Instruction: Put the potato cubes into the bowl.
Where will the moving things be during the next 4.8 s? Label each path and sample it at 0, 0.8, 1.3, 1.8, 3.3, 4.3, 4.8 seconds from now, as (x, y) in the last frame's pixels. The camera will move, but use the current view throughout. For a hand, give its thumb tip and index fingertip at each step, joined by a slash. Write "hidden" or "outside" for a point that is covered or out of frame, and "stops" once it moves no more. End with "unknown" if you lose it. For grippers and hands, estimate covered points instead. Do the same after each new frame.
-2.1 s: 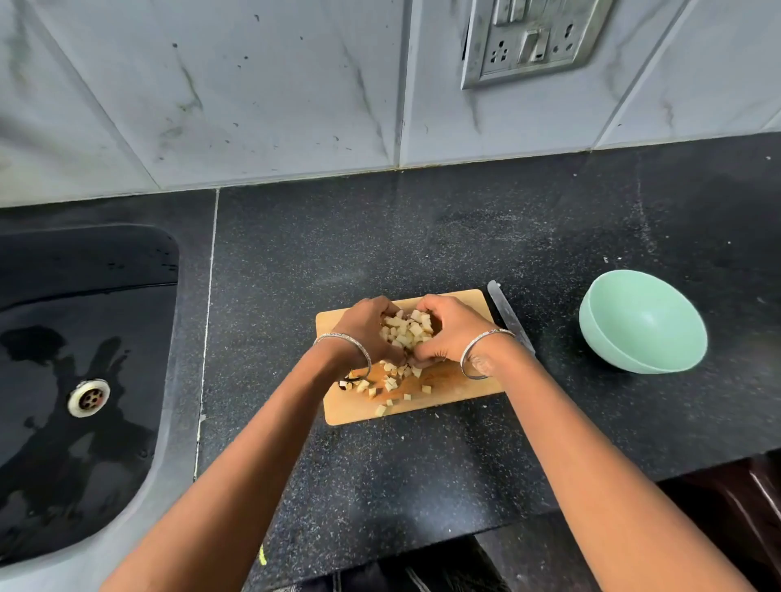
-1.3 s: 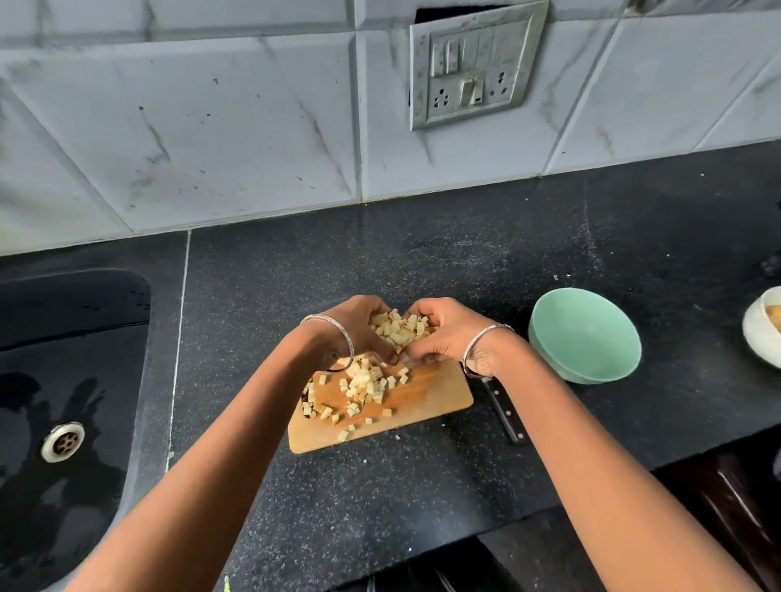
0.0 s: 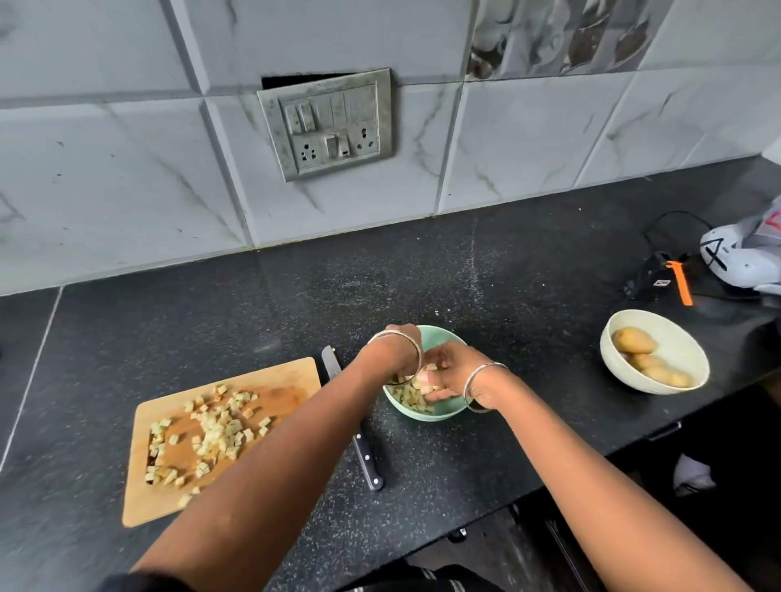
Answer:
left hand: (408, 359)/(405, 354) (395, 350)/(404, 340) (266, 398)/(261, 358) (115, 460)/(119, 442) (135, 467)/(138, 444) (125, 445)/(134, 432) (143, 449)/(153, 436)
right hand: (423, 382)/(420, 366) (432, 351)/(424, 350) (343, 354)/(347, 363) (194, 411)/(196, 403) (175, 434)/(177, 429) (142, 452)/(154, 420) (192, 424)/(197, 403)

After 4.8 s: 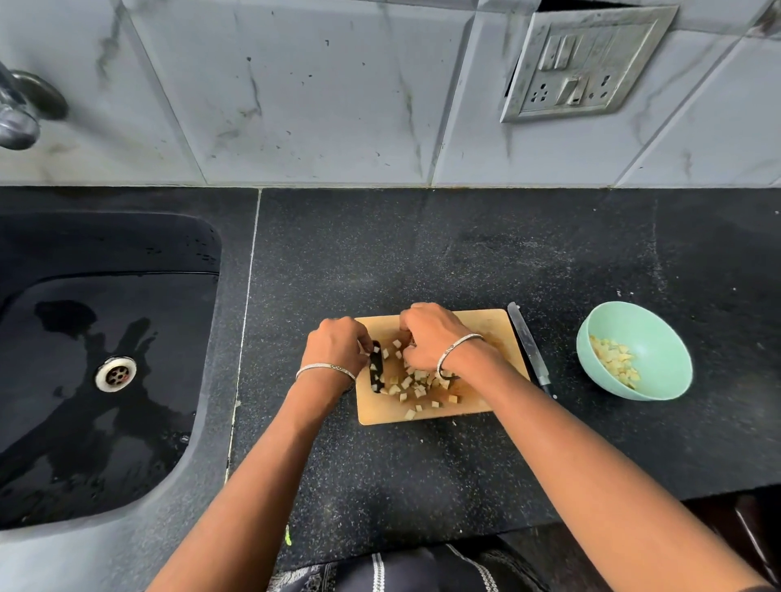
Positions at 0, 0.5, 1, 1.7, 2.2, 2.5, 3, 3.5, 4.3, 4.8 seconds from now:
left hand: (363, 358)/(372, 349) (364, 342)/(362, 340) (368, 353)/(370, 346) (361, 346)/(360, 343) (355, 352)/(351, 346) (354, 348)/(350, 343) (415, 347)/(419, 349) (360, 350)/(362, 346) (366, 381)/(370, 374) (372, 379)/(373, 373)
right hand: (407, 347)/(406, 328) (384, 357)/(387, 343) (414, 330)/(417, 319) (380, 370)/(384, 353) (369, 378)/(375, 360) (365, 374)/(371, 355) (434, 329)/(428, 326) (381, 366)/(380, 353) (373, 370)/(375, 348) (411, 343)/(412, 345)

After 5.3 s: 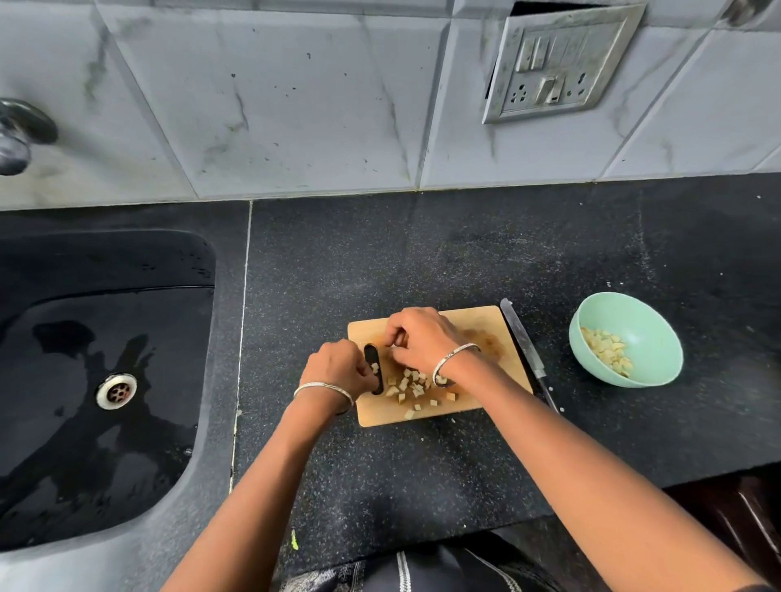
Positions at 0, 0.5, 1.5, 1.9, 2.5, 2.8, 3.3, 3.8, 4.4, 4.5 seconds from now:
handful of potato cubes: (412, 383) (412, 383) (412, 383) (412, 383) (441, 359) (442, 358) (451, 348) (491, 320) (668, 324) (655, 341)
left hand: (367, 376)/(361, 381) (358, 379)/(362, 375) (385, 364)/(379, 367) (401, 370)/(396, 358) (425, 402)/(403, 338) (435, 397)/(422, 329) (440, 382)/(431, 335) (469, 356)/(468, 323) (633, 350)/(623, 326) (624, 338)/(616, 321)
right hand: (394, 349)/(385, 346) (373, 368)/(380, 355) (398, 342)/(403, 321) (418, 356)/(423, 354) (448, 412)/(453, 331) (443, 411)/(443, 336) (438, 379)/(441, 333) (479, 359)/(472, 323) (646, 359)/(633, 331) (641, 358)/(629, 334)

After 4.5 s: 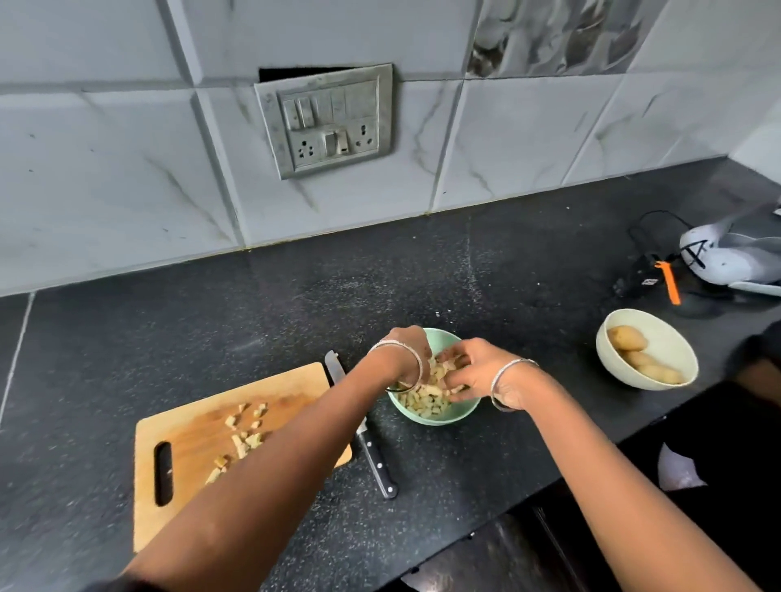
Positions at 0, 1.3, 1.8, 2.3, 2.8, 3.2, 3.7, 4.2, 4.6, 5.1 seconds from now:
handful of potato cubes: (244, 433) (244, 433) (227, 472) (228, 462) (238, 462) (242, 455) (236, 450) (278, 392) (408, 360) hidden
left hand: (428, 376)/(427, 357) (214, 521)/(189, 447) (209, 471)/(204, 444) (227, 489)/(221, 435) (223, 496)/(215, 423) (230, 465)/(228, 437) (221, 488)/(225, 453) (268, 427)/(274, 394) (400, 386)/(403, 361) (365, 348)/(363, 343)
right hand: (447, 392)/(439, 368) (253, 405)/(242, 393) (251, 448)/(226, 430) (243, 445)/(239, 408) (254, 492)/(275, 422) (249, 473)/(248, 423) (239, 471)/(240, 446) (280, 413)/(279, 388) (410, 373)/(408, 356) (410, 368)/(396, 366)

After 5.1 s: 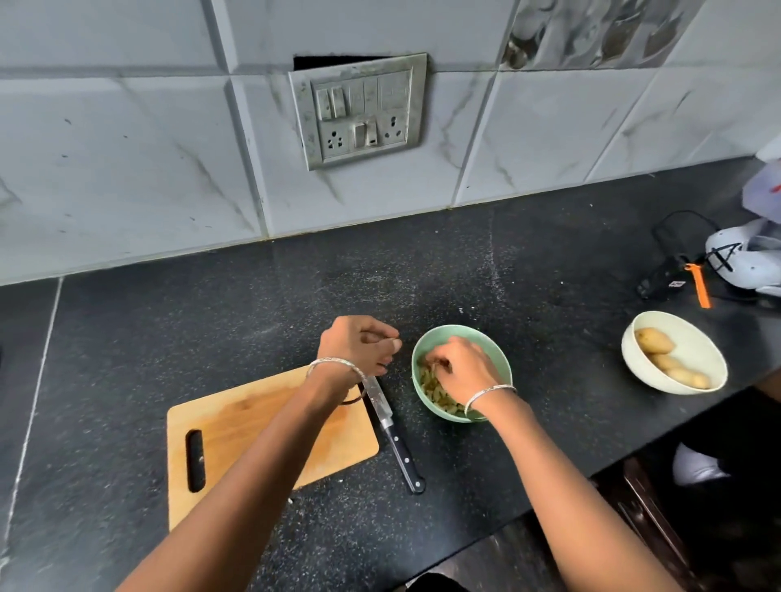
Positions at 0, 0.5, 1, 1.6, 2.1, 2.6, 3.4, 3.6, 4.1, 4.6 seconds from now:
handful of potato cubes: (269, 452) (269, 452) (269, 452) hidden hidden (285, 469) (463, 375) (478, 372) (468, 365) hidden
left hand: (396, 343)/(394, 339) (277, 409)/(274, 398) (243, 480)/(242, 453) (218, 479)/(220, 463) (217, 478)/(217, 466) (232, 477)/(232, 459) (276, 515)/(292, 489) (303, 479)/(311, 472) (445, 371)/(463, 359) (436, 330)/(433, 343)
right hand: (438, 364)/(423, 361) (419, 357)/(410, 363) (278, 441)/(268, 411) (279, 494)/(251, 468) (299, 500)/(277, 477) (294, 482)/(284, 462) (468, 376)/(461, 366) (482, 373)/(479, 365) (476, 365)/(468, 358) (482, 365)/(469, 357)

